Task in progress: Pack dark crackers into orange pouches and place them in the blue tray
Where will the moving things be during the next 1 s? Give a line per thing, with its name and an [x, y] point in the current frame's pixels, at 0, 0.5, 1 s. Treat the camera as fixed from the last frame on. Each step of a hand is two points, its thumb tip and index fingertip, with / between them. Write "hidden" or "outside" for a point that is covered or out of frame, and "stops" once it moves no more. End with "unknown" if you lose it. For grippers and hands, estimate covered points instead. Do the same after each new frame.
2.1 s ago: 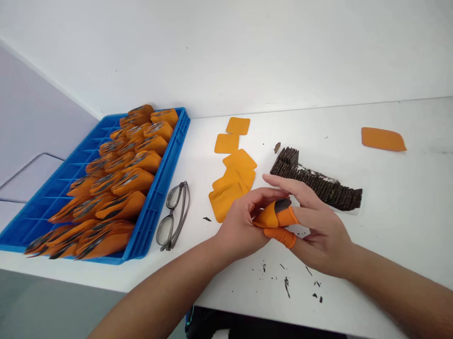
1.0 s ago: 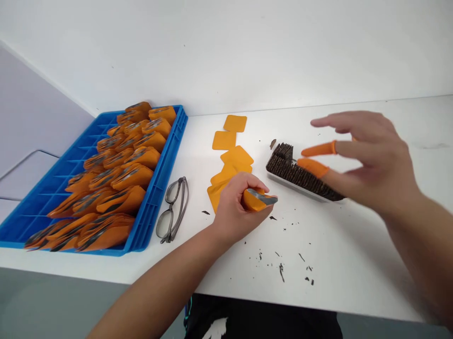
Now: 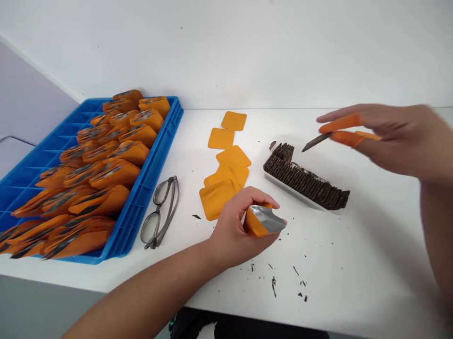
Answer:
orange foil-lined pouch: [263, 221] [256, 213] [256, 213]
dark rectangular cracker: [318, 141] [303, 171] [279, 217]
left hand: [282, 228]/[274, 212] [280, 222]/[266, 193] [280, 225]/[268, 193]

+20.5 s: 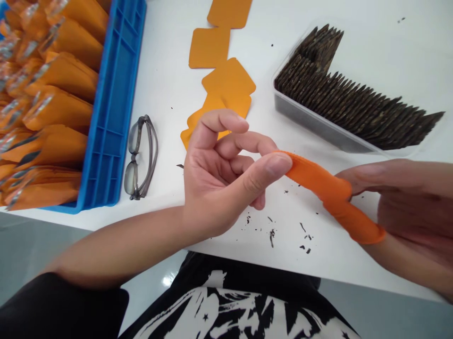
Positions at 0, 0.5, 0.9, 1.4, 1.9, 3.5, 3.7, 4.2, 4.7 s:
left hand: [290, 155]/[243, 135] [301, 165]/[265, 148] [302, 162]/[264, 149] [302, 173]/[262, 163] [317, 199]/[276, 193] unknown

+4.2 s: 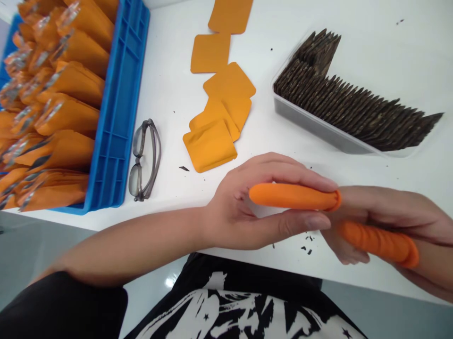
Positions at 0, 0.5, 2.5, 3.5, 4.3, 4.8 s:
left hand: [334, 230]/[352, 203] [340, 240]/[337, 214] [359, 244]/[343, 205] [328, 280]/[354, 250] [311, 252]/[345, 238] [310, 236]/[318, 236]
right hand: [342, 225]/[310, 214] [321, 240]/[292, 239] [321, 213]/[309, 232] [320, 236]/[285, 241] [337, 230]/[291, 238] [350, 205]/[321, 233]

